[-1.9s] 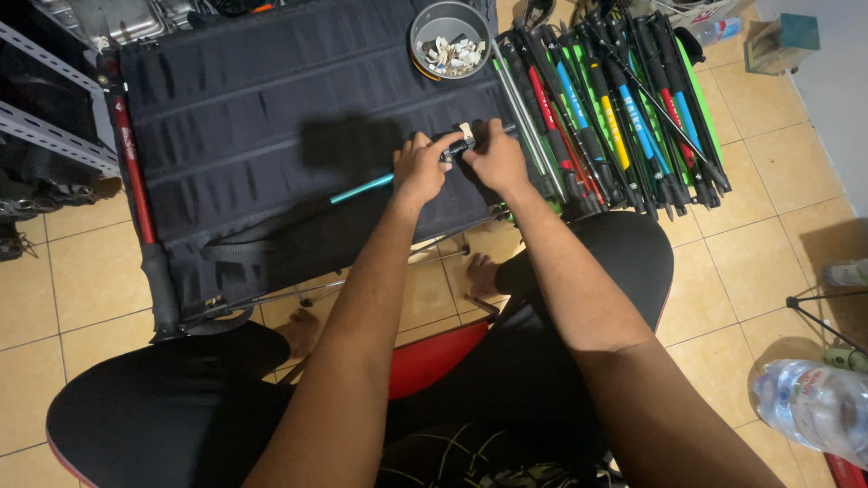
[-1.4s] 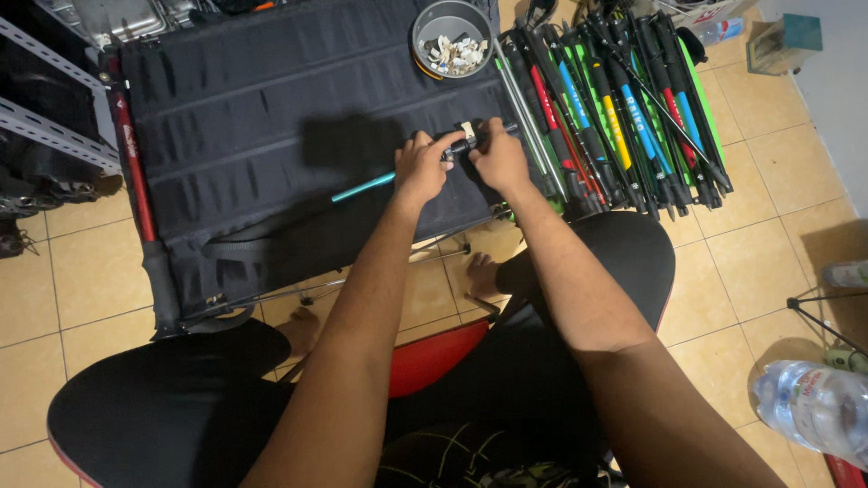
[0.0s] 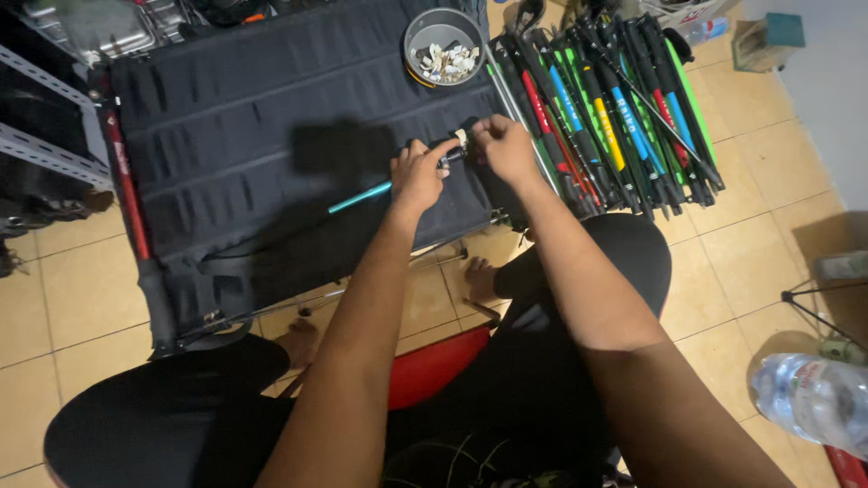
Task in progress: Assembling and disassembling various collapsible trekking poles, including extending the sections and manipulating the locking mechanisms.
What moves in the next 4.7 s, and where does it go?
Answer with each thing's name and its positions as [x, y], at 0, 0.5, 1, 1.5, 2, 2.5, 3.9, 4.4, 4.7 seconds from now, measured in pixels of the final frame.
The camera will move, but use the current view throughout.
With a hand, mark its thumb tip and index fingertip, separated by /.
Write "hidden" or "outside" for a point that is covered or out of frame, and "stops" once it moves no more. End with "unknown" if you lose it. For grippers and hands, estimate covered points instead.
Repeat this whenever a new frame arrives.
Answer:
silver lower pole section: hidden [484, 141] [480, 144] [476, 147] [472, 150] [482, 142] hidden hidden [501, 106]
small white tape label: [461, 137] [460, 136] [459, 135] [458, 135] [456, 112] hidden hidden hidden hidden
black rubber tip cap: [503, 134] [503, 134] [503, 134] [503, 134] [503, 134] [503, 134] [514, 115] [511, 101] [516, 94]
left hand: [445, 170]/[457, 142] [440, 170]/[457, 139] [444, 172]/[458, 145] [444, 170]/[454, 150] [443, 170]/[454, 149] [441, 173]/[456, 147] [497, 134]/[483, 122] [491, 118]/[473, 118] [491, 122]/[475, 125]
right hand: [478, 134]/[473, 131] [459, 73]/[459, 59] [460, 145]/[459, 137] [463, 141]/[459, 137] [458, 117]/[456, 116] [465, 85]/[458, 76] [503, 110]/[498, 118] [509, 105]/[502, 88] [519, 84]/[514, 92]

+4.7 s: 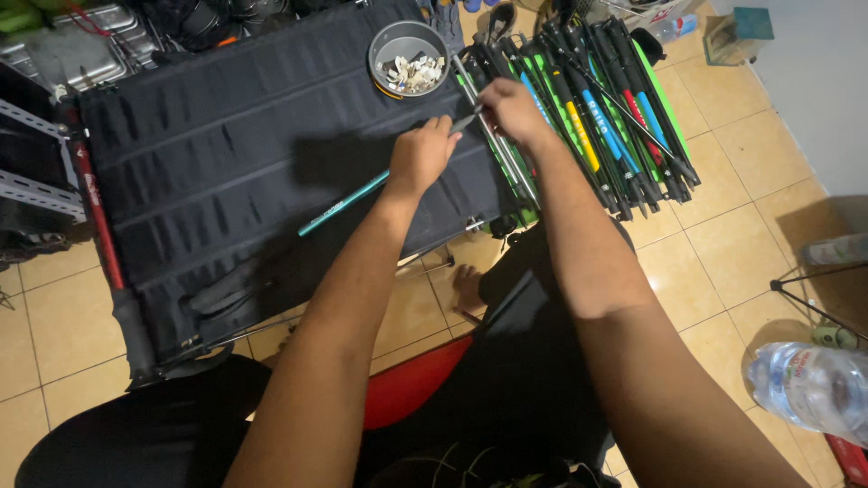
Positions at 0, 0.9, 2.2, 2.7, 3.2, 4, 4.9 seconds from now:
silver lower pole section: [468, 119] [465, 152] hidden hidden hidden hidden hidden
black rubber tip cap: [480, 107] [428, 76] stops
left hand: [460, 135]/[443, 139] [425, 195]/[413, 178] [419, 177]/[413, 168] [417, 184]/[411, 168] [418, 194]/[416, 171] [423, 186]/[412, 173] [412, 181]/[413, 172]
right hand: [483, 96]/[479, 105] [434, 79]/[438, 74] [446, 169]/[438, 150] [450, 164]/[442, 155] [430, 184]/[426, 164] stops

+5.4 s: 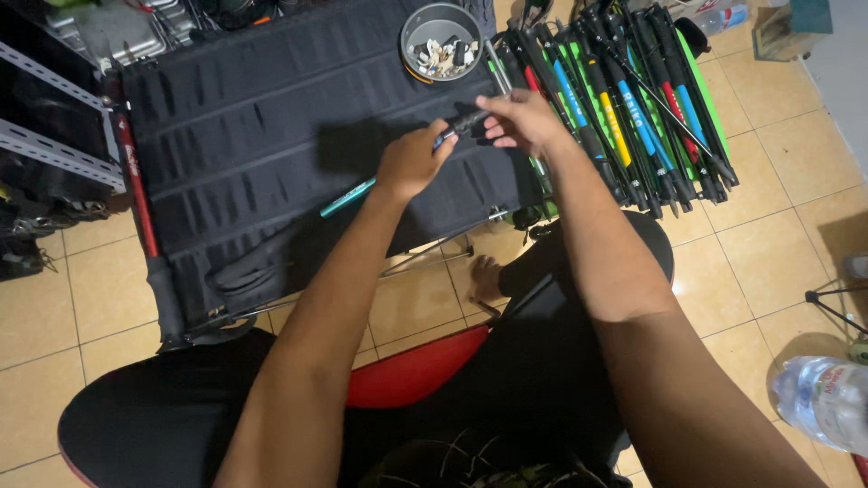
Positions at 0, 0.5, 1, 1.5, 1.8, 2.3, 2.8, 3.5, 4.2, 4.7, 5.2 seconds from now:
teal trekking pole with black grip: [342, 201] [361, 194] [372, 206] [382, 204] [410, 208] [378, 231] [405, 250] [433, 122] [407, 273] [396, 286] [399, 296]
silver lower pole section: [498, 108] [520, 86] hidden hidden hidden hidden [516, 110] [486, 97] [456, 84] [455, 90] [449, 106]
left hand: [453, 139]/[443, 142] [479, 123]/[463, 121] [496, 135]/[480, 135] [504, 125]/[492, 136] [500, 119]/[494, 143] [501, 146]/[482, 147] [492, 134]/[490, 156] [448, 114]/[432, 124] [438, 102]/[447, 142] [435, 112]/[437, 157] [427, 120]/[439, 161]
right hand: [477, 104]/[489, 107] [491, 83]/[514, 102] [550, 59]/[534, 76] [582, 29]/[553, 54] [581, 22]/[551, 46] [549, 66]/[537, 74] [548, 41]/[533, 59] [447, 58]/[440, 63] [451, 42]/[452, 60] [446, 48]/[448, 65] [445, 50]/[449, 69]

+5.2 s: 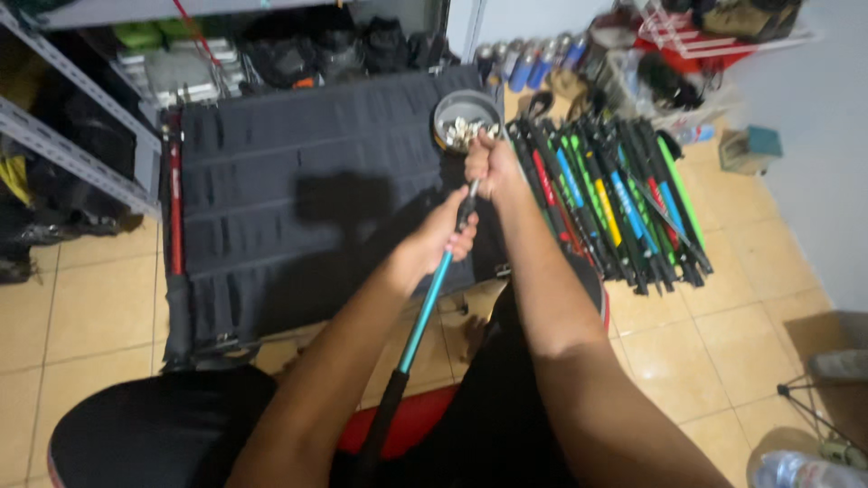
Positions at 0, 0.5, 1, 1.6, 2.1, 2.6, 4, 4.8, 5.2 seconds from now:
teal trekking pole with black grip: [415, 342] [412, 350] [386, 316] [420, 325] [420, 340] [398, 344] [391, 342] [261, 225] [267, 225]
silver lower pole section: [476, 176] [475, 177] [481, 147] [481, 150] [480, 165] [483, 165] [488, 166] [512, 196] [531, 215]
left hand: [468, 186]/[474, 220] [464, 195]/[470, 229] [472, 179]/[465, 206] [471, 176]/[477, 205] [470, 182]/[477, 211] [473, 196]/[469, 229] [478, 195]/[474, 226] [427, 223]/[417, 200] [430, 237]/[419, 212]
right hand: [478, 131]/[481, 146] [475, 132]/[476, 145] [491, 136]/[471, 148] [488, 126]/[474, 144] [497, 119]/[484, 137] [508, 118]/[491, 131] [515, 121]/[495, 141] [433, 216]/[442, 210] [438, 226]/[457, 223]

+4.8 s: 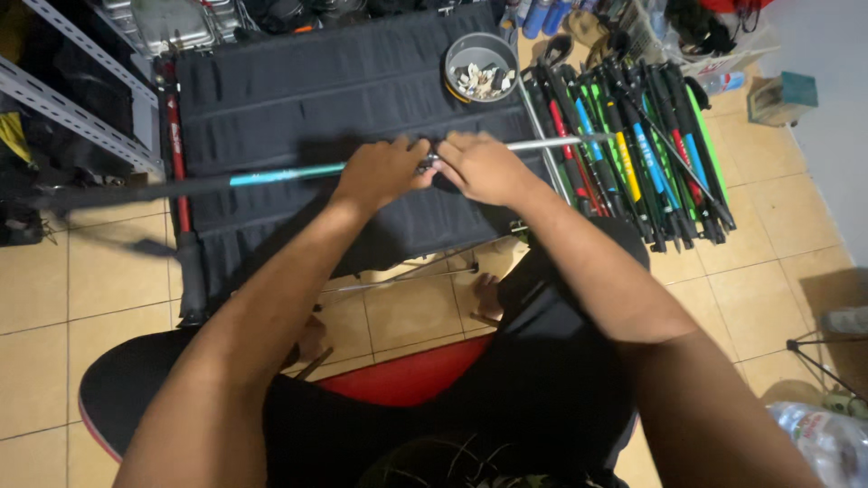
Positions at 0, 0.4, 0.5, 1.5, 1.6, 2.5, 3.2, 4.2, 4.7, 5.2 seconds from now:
teal trekking pole with black grip: [258, 178] [263, 177] [263, 176] [252, 193] [244, 207] [253, 213] [248, 222] [248, 207] stops
silver lower pole section: [522, 145] [542, 164] [542, 165] [526, 168] [521, 163] [515, 161] [517, 147] [535, 158] [542, 156] [550, 158]
left hand: [431, 176]/[421, 150] [435, 191]/[423, 164] [433, 192]/[421, 164] [418, 196]/[403, 176] [404, 202]/[396, 176] [411, 200]/[394, 184] [407, 196]/[390, 179] [408, 197]/[389, 179] stops
right hand: [438, 167]/[447, 162] [443, 177]/[463, 174] [441, 178]/[464, 175] [422, 186]/[453, 183] [416, 189]/[446, 181] [415, 193]/[426, 188] [405, 192]/[413, 181] [409, 193]/[415, 185] [410, 190]/[435, 178] [410, 190]/[438, 183]

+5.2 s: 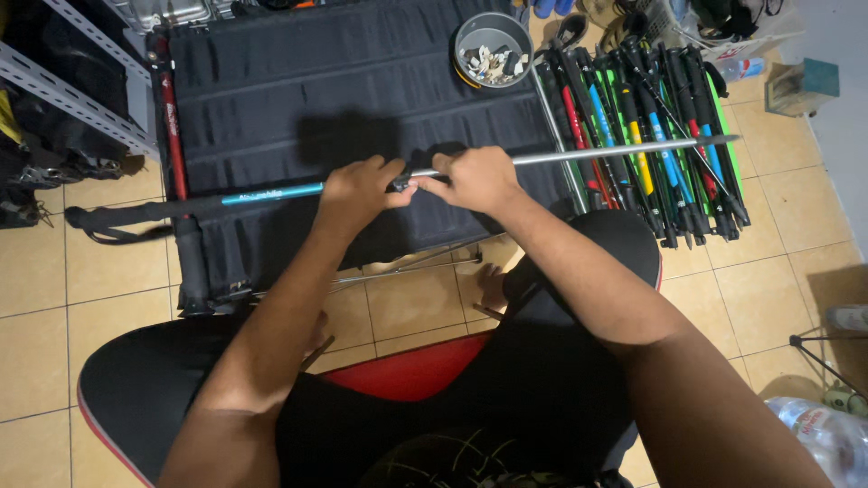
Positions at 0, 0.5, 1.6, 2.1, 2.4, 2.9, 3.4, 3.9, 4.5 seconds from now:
teal trekking pole with black grip: [250, 198] [253, 207] [266, 227] [273, 228] [277, 230] [280, 229] [261, 187] [290, 236] [297, 222]
silver lower pole section: [570, 155] [579, 141] [485, 161] [462, 109] [454, 116] [448, 119] stops
left hand: [415, 197]/[396, 167] [418, 199]/[393, 170] [355, 140]/[361, 130] [362, 213]/[365, 188] [378, 222]/[380, 195] [379, 219]/[381, 203] [387, 197]/[392, 183] [390, 194]/[391, 178] [387, 196]/[392, 176]
right hand: [418, 184]/[447, 177] [416, 189]/[444, 175] [444, 168]/[451, 160] [468, 145]/[478, 139] [454, 148]/[466, 147] [450, 161]/[465, 140] [423, 199]/[421, 190] [417, 178]/[413, 166] [420, 190]/[411, 163]

